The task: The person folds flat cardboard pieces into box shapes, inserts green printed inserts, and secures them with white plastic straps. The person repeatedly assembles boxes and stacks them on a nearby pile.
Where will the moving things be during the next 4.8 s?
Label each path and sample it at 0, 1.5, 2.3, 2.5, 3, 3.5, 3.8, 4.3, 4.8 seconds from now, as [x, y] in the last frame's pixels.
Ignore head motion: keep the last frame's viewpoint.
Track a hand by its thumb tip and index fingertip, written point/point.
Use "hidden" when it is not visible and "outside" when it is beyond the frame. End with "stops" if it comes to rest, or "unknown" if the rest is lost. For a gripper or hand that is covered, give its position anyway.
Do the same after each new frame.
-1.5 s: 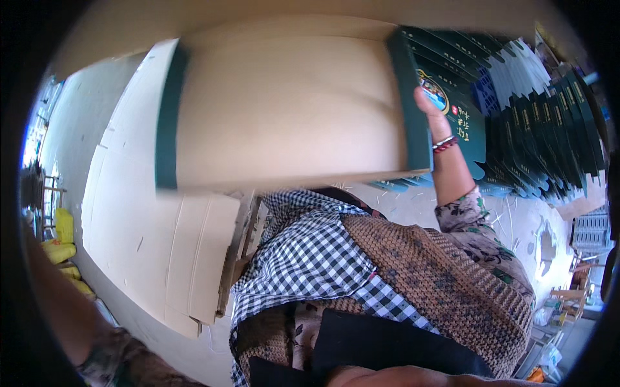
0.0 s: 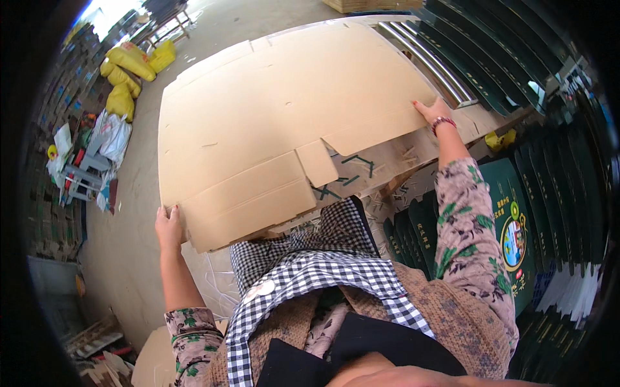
green and brown cardboard box: [286, 121] [270, 138] [262, 138] [254, 123] [261, 115] [246, 122] [240, 118] [235, 115] [265, 139]
left hand: [177, 207]/[172, 207] [221, 162]/[224, 148] [239, 189]/[236, 154] [223, 142]/[223, 139] [248, 140]/[245, 129] [241, 170]/[239, 163] [273, 174]/[274, 162] [278, 206]/[290, 196] [213, 126]/[230, 107]
right hand: [414, 103]/[431, 101] [360, 113]/[360, 106] [356, 122]/[350, 116] [369, 112]/[357, 111] [342, 102]/[348, 100] [326, 151]/[323, 145] [346, 133]/[343, 127] [275, 134]/[272, 128] [380, 142]/[361, 130]

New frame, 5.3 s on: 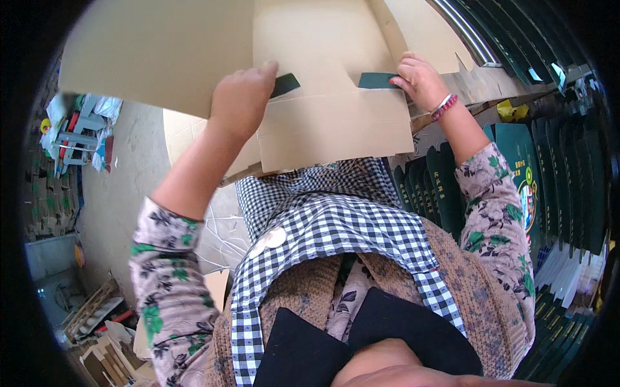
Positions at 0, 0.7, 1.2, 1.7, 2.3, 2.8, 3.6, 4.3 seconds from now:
green and brown cardboard box: [315, 53] [315, 54] [315, 44] [316, 53] [346, 77] [487, 119] [545, 193] [545, 193]
green and brown cardboard box: [189, 135] [189, 135] [189, 135] [189, 135] [189, 135] [189, 135] [189, 135] [263, 53]
left hand: [267, 85]/[266, 77] [278, 108]/[272, 103] [298, 80]/[292, 61] [254, 124]/[260, 114] [180, 43]/[170, 18] [500, 64]/[523, 47] [292, 79]/[281, 56] [172, 178]/[156, 174]
right hand: [393, 78]/[403, 74] [379, 80]/[378, 75] [370, 64]/[371, 42] [345, 147]/[347, 134] [433, 126]/[437, 94] [527, 232]/[526, 221] [569, 312]/[574, 301] [450, 46]/[466, 51]

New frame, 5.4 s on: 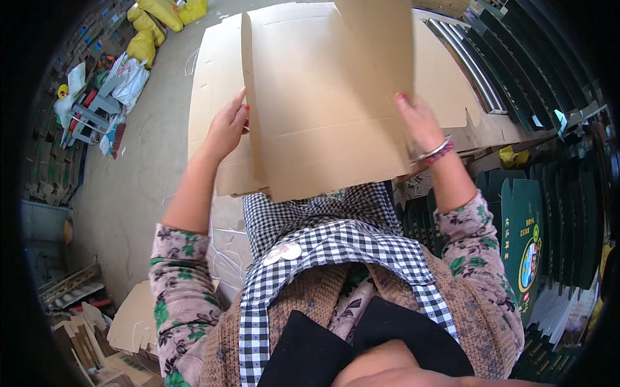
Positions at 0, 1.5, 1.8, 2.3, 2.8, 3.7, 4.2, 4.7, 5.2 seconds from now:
green and brown cardboard box: [325, 102] [313, 73] [312, 71] [308, 78] [297, 56] [333, 106] [339, 93] [352, 85] [348, 79]
left hand: [248, 113]/[250, 92] [246, 109]/[243, 113] [267, 110]/[268, 94] [269, 144]/[268, 139] [367, 196]/[390, 187] [252, 104]/[251, 102] [322, 150]/[323, 122] [327, 122]/[305, 118] [327, 125]/[324, 109]
right hand: [394, 94]/[393, 84] [414, 101]/[398, 103] [368, 137]/[373, 123] [359, 132]/[356, 130] [318, 91]/[327, 63] [416, 145]/[408, 138] [400, 116]/[405, 114] [398, 124]/[398, 123] [388, 123]/[395, 104]

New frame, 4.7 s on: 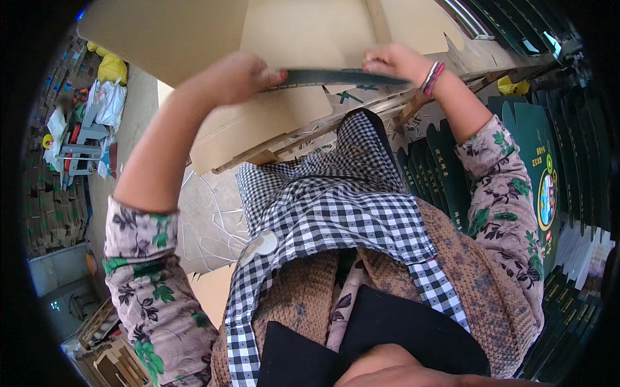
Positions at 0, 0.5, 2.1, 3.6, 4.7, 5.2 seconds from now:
green and brown cardboard box: [305, 34] [299, 29] [498, 94] [528, 155] stops
green and brown cardboard box: [257, 121] [257, 121] [257, 121] [270, 76] [252, 63] [277, 67]
left hand: [282, 81]/[260, 84] [286, 83]/[279, 67] unknown
right hand: [369, 61]/[371, 61] [356, 63]/[359, 39] [557, 221]/[558, 205] [455, 62]/[469, 66] [383, 24]/[371, 21] [368, 31]/[369, 37]

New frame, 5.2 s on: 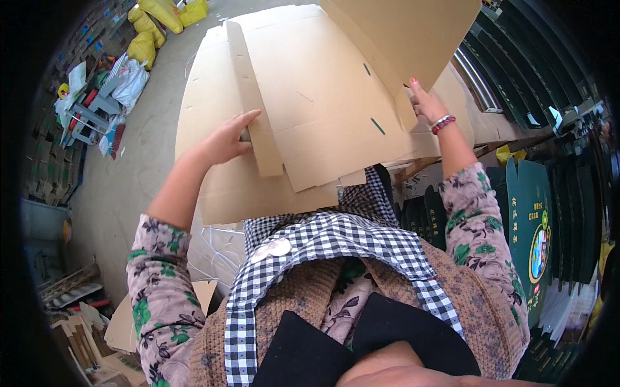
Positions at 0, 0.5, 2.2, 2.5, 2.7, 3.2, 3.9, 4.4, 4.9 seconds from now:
green and brown cardboard box: [320, 97] [310, 96] [301, 73] [274, 68] [264, 82] [318, 100] [331, 85] [328, 77] [331, 84]
left hand: [245, 140]/[261, 112] [255, 151]/[269, 117] [306, 144]/[309, 136] [358, 198]/[377, 186] [270, 183]/[285, 169] [228, 106]/[246, 93] [294, 162]/[300, 108] [298, 94]/[275, 98] [296, 131]/[296, 116]
right hand: [407, 83]/[404, 89] [400, 88]/[387, 88] [387, 97]/[386, 96] [293, 116]/[295, 86] [317, 110]/[314, 109] [417, 125]/[401, 116] [383, 107]/[388, 106] [393, 100]/[384, 99] [363, 136]/[359, 125]

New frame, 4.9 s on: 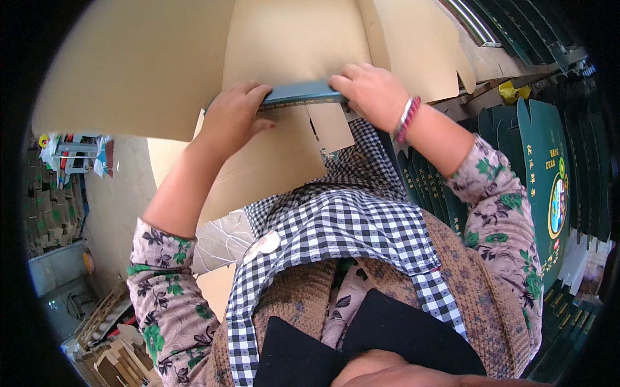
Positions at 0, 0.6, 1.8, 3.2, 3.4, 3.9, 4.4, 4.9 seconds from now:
green and brown cardboard box: [295, 48] [290, 51] [495, 98] [576, 211] stops
flat brown cardboard box blank: [271, 155] [271, 155] [271, 155] [277, 54] [266, 52] [209, 28] [196, 43] [221, 35]
left hand: [270, 109]/[267, 93] [162, 87]/[159, 73] unknown
right hand: [348, 97]/[341, 86] [281, 136]/[255, 98] [549, 215]/[561, 195] [494, 74]/[498, 74] [485, 72]/[497, 73] [529, 26]/[527, 19] [415, 32]/[408, 33] [450, 20]/[448, 22]

